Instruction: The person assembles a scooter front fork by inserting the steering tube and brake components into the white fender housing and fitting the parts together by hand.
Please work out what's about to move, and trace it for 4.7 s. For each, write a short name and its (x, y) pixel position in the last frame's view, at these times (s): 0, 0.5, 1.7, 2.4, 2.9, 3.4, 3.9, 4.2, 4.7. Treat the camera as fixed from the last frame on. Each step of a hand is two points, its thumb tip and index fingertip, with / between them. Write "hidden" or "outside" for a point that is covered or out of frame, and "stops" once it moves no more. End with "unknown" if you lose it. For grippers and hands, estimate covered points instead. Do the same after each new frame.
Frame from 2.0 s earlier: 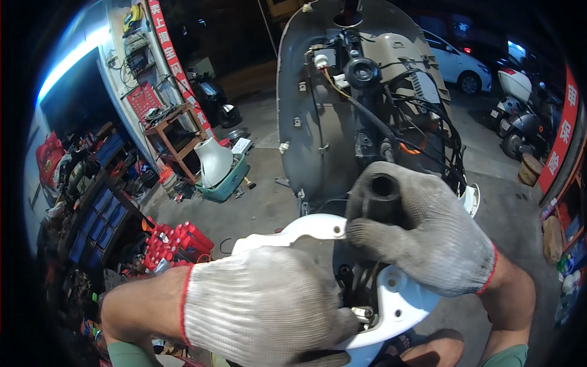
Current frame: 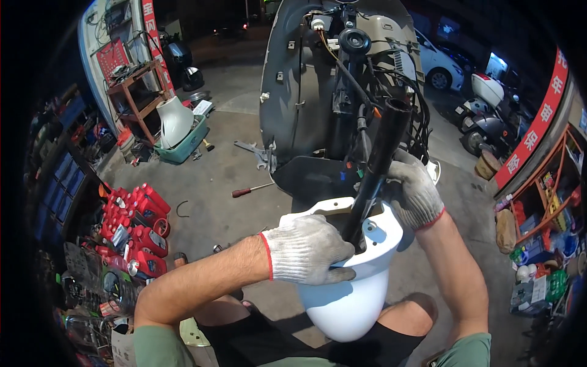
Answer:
white front fender: (344, 284) (336, 269) (340, 261) (329, 238) (329, 237) (328, 243) (322, 249) (319, 251) (328, 263)
black steering tube fork: (374, 174) (366, 168) (376, 184) (377, 189) (387, 194) (362, 183) (327, 145) (323, 142) (325, 158)
left hand: (351, 274)/(330, 260) (345, 260)/(327, 248) (347, 258)/(344, 245) (317, 253)/(318, 206) (311, 260)/(329, 221) (316, 257)/(329, 220) (301, 249)/(318, 217) (294, 245)/(311, 211) (306, 241)/(310, 217)
right hand: (383, 164)/(372, 153) (357, 173)/(356, 175) (378, 162)/(368, 151) (404, 180)/(378, 153) (406, 202)/(395, 152) (370, 178)/(366, 162) (314, 146)/(316, 135) (304, 144)/(304, 137) (292, 190)/(291, 177)

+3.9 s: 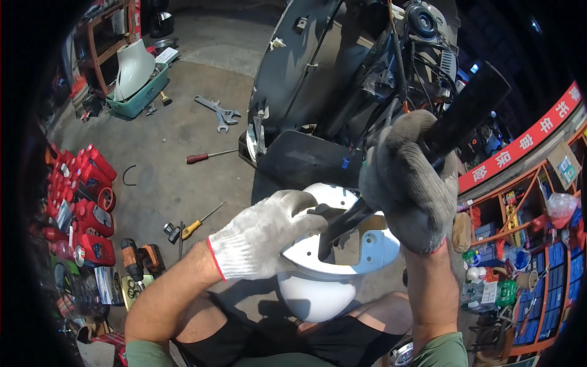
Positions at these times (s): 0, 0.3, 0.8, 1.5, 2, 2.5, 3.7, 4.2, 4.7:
white front fender: (328, 264) (324, 267) (334, 281) (347, 275) (342, 266) (344, 264) (348, 258) (350, 257) (365, 257)
black steering tube fork: (417, 158) (410, 151) (416, 180) (301, 173) (306, 130) (315, 130) (322, 113) (279, 133) (257, 209)
brake hose with fitting: (390, 115) (390, 115) (390, 115) (390, 115) (384, 157) (385, 160) (356, 164) stops
left hand: (297, 261)/(325, 224) (289, 257)/(316, 215) (307, 253)/(316, 224) (318, 249)/(329, 239) (327, 216)/(326, 200) (330, 222)/(331, 207) (337, 207)/(334, 198) (325, 216)/(324, 210) (340, 257)/(338, 247)
right hand: (401, 155)/(393, 133) (381, 144)/(372, 129) (370, 231)/(356, 199) (402, 147)/(387, 143) (348, 167)/(352, 164) (356, 177)/(353, 170) (376, 210)/(373, 208) (349, 228)/(336, 236) (340, 212)/(327, 220)

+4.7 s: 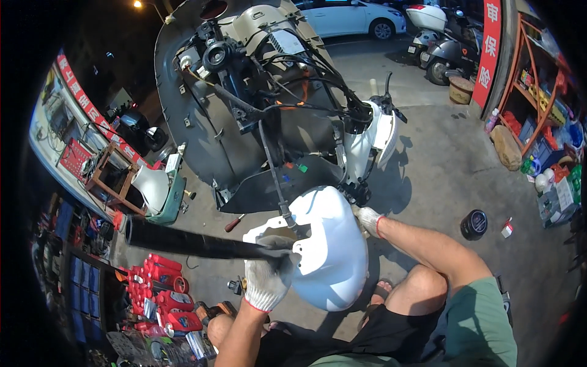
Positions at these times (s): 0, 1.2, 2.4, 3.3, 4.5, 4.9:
white front fender: (326, 248) (307, 271) (280, 286) (271, 283) (263, 281) (261, 281)
black steering tube fork: (206, 246) (193, 228) (257, 173) (295, 159) (290, 164) (290, 176)
handlebar assembly with brake lever: (369, 147) (361, 166) (367, 169) (367, 177) (323, 183) (323, 183)
left hand: (297, 256)/(291, 248) (271, 247)/(266, 243) (271, 254)/(261, 231) (275, 256)/(268, 225) (272, 254)/(264, 224) (280, 254)/(267, 224)
right hand: (348, 208)/(343, 221) (376, 189)/(380, 193) (388, 195)/(390, 195) (382, 198)/(391, 198) (295, 205)/(296, 205) (309, 205)/(310, 204)

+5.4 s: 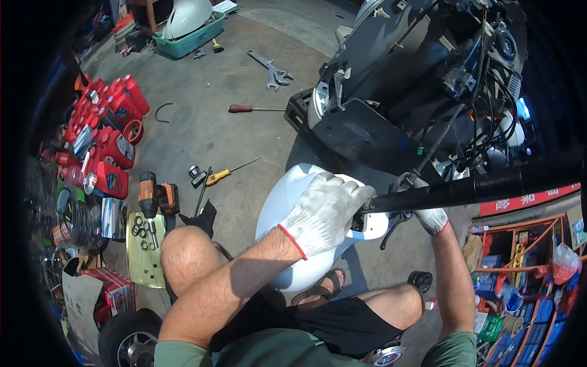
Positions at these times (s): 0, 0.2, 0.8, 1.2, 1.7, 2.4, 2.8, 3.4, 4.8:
white front fender: (307, 225) (300, 226) (289, 219) (286, 220) (306, 243) (310, 215) (307, 217) (315, 220) (326, 235)
black steering tube fork: (477, 189) (476, 203) (470, 215) (472, 215) (480, 201) (474, 166) (473, 167) (467, 154) (433, 112)
brake hose with fitting: (429, 154) (423, 161) (418, 163) (421, 166) (422, 160) (428, 151) (419, 153) (423, 150) (415, 157)
left hand: (351, 214)/(367, 190) (347, 217)/(364, 196) (352, 221)/(360, 209) (350, 222)/(361, 211) (359, 223)/(367, 211) (355, 206)/(367, 186) (352, 206)/(366, 187) (352, 204)/(362, 186) (347, 195)/(357, 172)
right hand: (398, 189)/(395, 188) (405, 181)/(391, 193) (391, 197)/(389, 196) (391, 198)/(389, 196) (383, 204)/(381, 200) (378, 209)/(376, 206) (374, 201)/(373, 192) (396, 176)/(394, 171) (396, 179)/(394, 179)

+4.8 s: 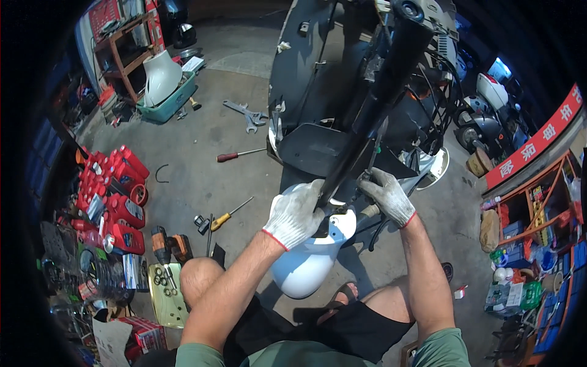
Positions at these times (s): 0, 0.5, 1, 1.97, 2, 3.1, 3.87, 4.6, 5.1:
white front fender: (307, 248) (316, 247) (319, 247) (311, 251) (309, 252) (294, 227) (293, 229) (301, 233) (303, 231)
black steering tube fork: (374, 108) (353, 125) (329, 106) (350, 134) (350, 132) (381, 215) (385, 227) (401, 237) (402, 248)
brake hose with fitting: (372, 156) (369, 161) (364, 159) (370, 144) stops
left hand: (317, 209)/(321, 186) (311, 228)/(321, 204) (313, 220)/(320, 192) (297, 219)/(305, 196) (295, 220)/(303, 194) (303, 267)/(293, 221) (303, 264)/(293, 226) (305, 246)/(314, 221) (300, 254)/(310, 223)
right hand: (360, 182)/(362, 183) (363, 185)/(360, 188) (359, 186)/(355, 183) (314, 192)/(315, 165) (313, 189)/(313, 168) (325, 237)/(327, 212) (326, 244)/(339, 228) (354, 240)/(344, 246) (342, 241)/(344, 246)

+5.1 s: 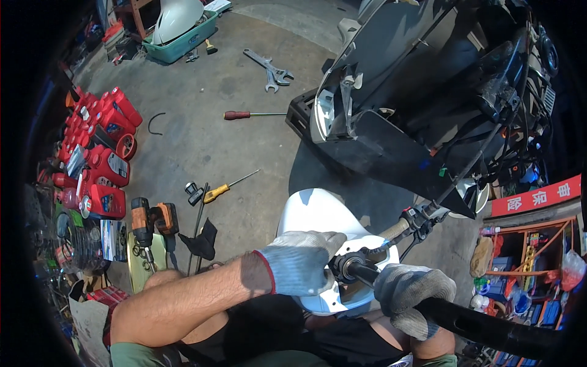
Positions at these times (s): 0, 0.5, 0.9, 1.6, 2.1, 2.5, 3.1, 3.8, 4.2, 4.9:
white front fender: (328, 248) (322, 247) (322, 247) (327, 249) (320, 261) (319, 269) (325, 274) (337, 287) (333, 283) (330, 284)
black steering tube fork: (454, 317) (448, 311) (445, 315) (449, 319) (463, 310) (474, 305) (485, 289) (505, 246) (506, 229) (497, 248)
left hand: (321, 277)/(337, 238) (323, 277)/(336, 236) (325, 278)/(338, 238) (328, 277)/(342, 239) (323, 275)/(340, 237) (326, 273)/(345, 240) (322, 266)/(336, 239) (323, 290)/(324, 248) (315, 305)/(321, 259) (309, 301)/(318, 259)
right hand: (389, 290)/(387, 293) (390, 294)/(391, 302) (389, 322)/(396, 310) (380, 318)/(393, 312) (379, 316)/(393, 293) (383, 312)/(397, 288) (375, 303)/(387, 278) (376, 296)/(382, 271) (376, 290)/(379, 264) (372, 295)/(377, 271)

